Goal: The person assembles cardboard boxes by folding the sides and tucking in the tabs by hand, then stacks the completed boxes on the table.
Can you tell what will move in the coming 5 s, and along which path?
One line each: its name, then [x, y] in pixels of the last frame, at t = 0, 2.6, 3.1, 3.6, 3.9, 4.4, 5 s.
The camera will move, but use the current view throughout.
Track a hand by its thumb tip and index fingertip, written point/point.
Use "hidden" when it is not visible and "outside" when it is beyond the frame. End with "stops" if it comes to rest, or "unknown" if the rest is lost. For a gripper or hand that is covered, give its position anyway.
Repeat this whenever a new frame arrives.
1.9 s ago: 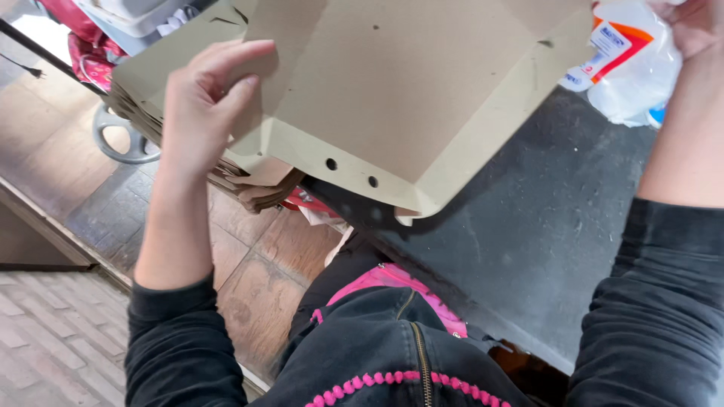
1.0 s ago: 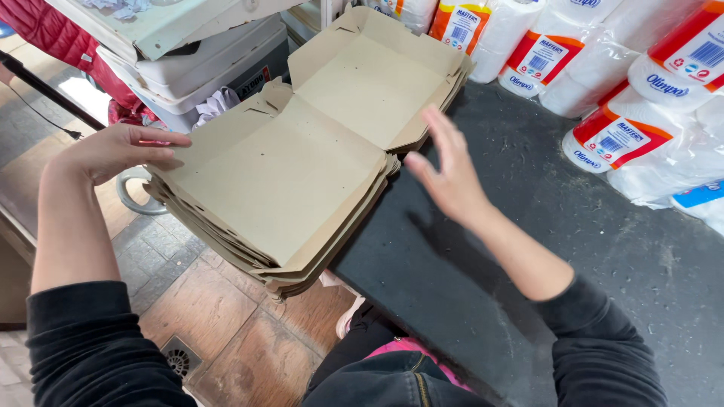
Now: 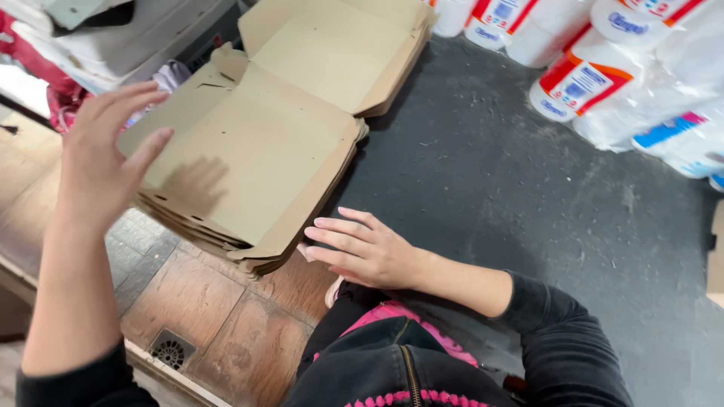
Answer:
brown cardboard box: hidden hidden [697, 152] [603, 207] [617, 205] [637, 188] [630, 189]
left hand: [177, 137]/[170, 103] [517, 329]/[538, 319] [559, 267]/[578, 241] [578, 228]/[606, 212] [587, 234]/[605, 211] [592, 247]/[596, 222] [539, 226]/[547, 166]

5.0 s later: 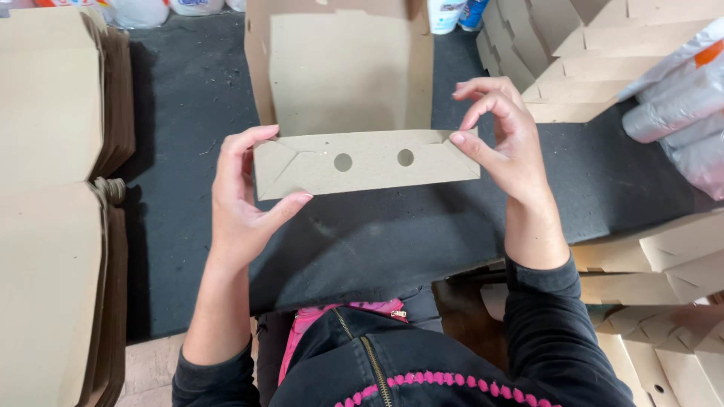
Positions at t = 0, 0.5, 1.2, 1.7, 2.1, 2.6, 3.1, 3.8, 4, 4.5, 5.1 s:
brown cardboard box: [351, 107] [359, 125] [359, 124] [352, 127] [348, 156] [355, 152] [365, 117] [355, 112] [348, 112] [344, 110] [339, 123]
left hand: [308, 190]/[272, 132] [309, 191]/[274, 139] [265, 184]/[261, 148] [247, 143]/[248, 157] [293, 231]/[285, 207] [262, 286]/[270, 281] [306, 230]/[312, 211] [292, 174]/[295, 179] [293, 175]/[293, 179] [295, 174]/[294, 180] [269, 173]/[267, 180]
right hand: [454, 130]/[469, 132] [453, 134]/[459, 146] [461, 159]/[484, 126] [460, 165]/[483, 131] [498, 147]/[480, 84] [444, 87]/[436, 92] [473, 140]/[463, 137] [374, 221]/[357, 203] [365, 190]/[352, 175] [357, 178]/[348, 178] [410, 185]/[406, 163]

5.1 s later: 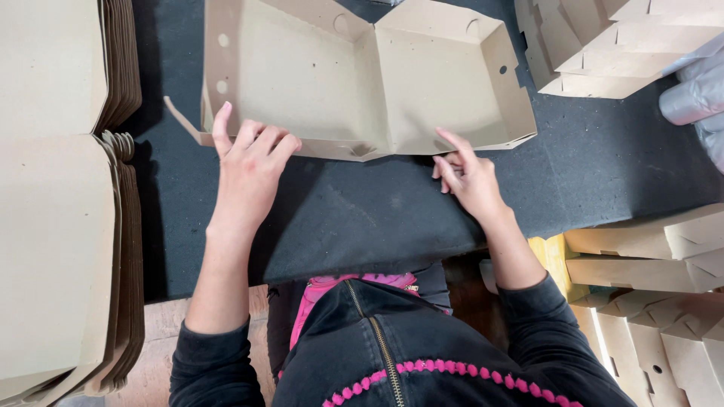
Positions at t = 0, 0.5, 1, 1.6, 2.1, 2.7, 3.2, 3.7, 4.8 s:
brown cardboard box: [373, 88] [330, 84] [324, 85] [330, 84] [332, 85] [328, 81] [337, 62] [353, 28] [330, 61]
left hand: [293, 141]/[291, 149] [335, 167]/[347, 166] [383, 162]/[396, 146] [385, 162]/[397, 144] [433, 133]/[428, 132] [422, 22]/[392, 29] unknown
right hand: [439, 160]/[437, 136] [425, 149]/[420, 147] [491, 127]/[475, 132] [491, 128]/[471, 139] [517, 125]/[534, 110] [539, 128]/[559, 116] [547, 132]/[575, 117] [330, 180]/[345, 103] [405, 131]/[410, 127]

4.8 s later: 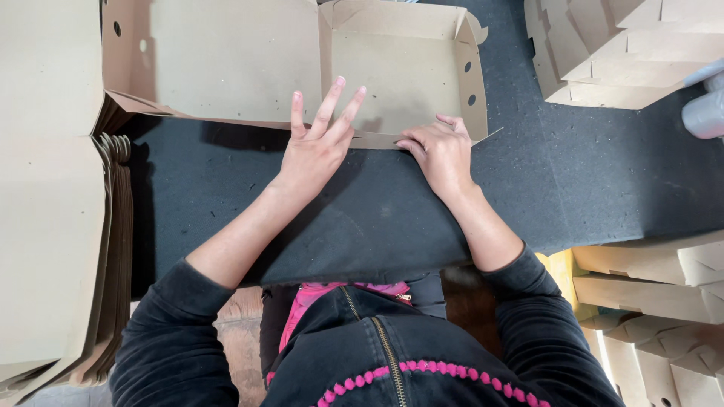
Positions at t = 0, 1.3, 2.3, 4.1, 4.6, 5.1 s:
brown cardboard box: [324, 70] [322, 90] [326, 89] hidden [316, 72] [171, 81]
left hand: [334, 129]/[340, 129] [173, 156]/[176, 156] [145, 168]/[162, 166] unknown
right hand: [399, 140]/[404, 136] [426, 141]/[434, 137] [429, 137]/[437, 135] unknown

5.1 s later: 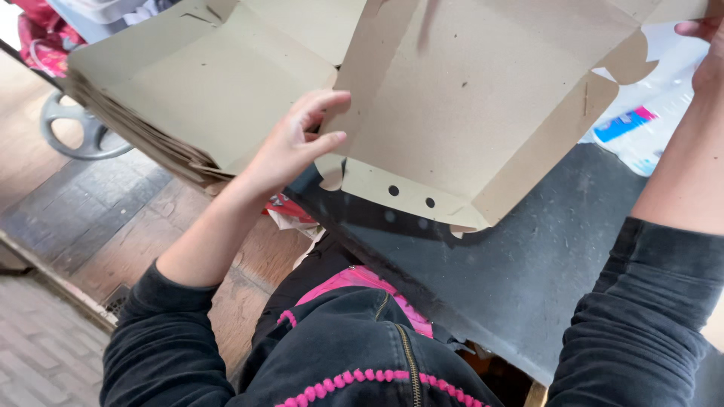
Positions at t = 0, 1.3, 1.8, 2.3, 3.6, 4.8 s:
brown cardboard box: [486, 74] [260, 27] [253, 7] [245, 4] [359, 11] [359, 11]
left hand: [342, 137]/[350, 99] [109, 39]/[108, 39] [114, 58]/[121, 46] [180, 107]/[168, 96] [356, 197]/[367, 198] [460, 276]/[472, 277]

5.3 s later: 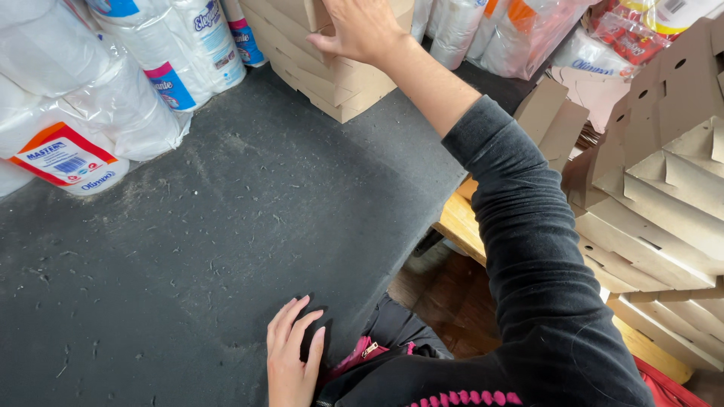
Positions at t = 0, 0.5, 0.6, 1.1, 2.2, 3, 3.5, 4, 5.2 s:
brown cardboard box: [334, 16] [300, 1] outside [109, 258] [137, 265] [137, 286] [132, 284] [136, 284] [120, 302]
left hand: [320, 331]/[322, 314] [311, 335]/[310, 315] [285, 334]/[277, 312] [162, 320]/[149, 301] [192, 285]/[159, 264] [89, 351]/outside [59, 341]/[3, 314] [87, 339]/[48, 315] outside

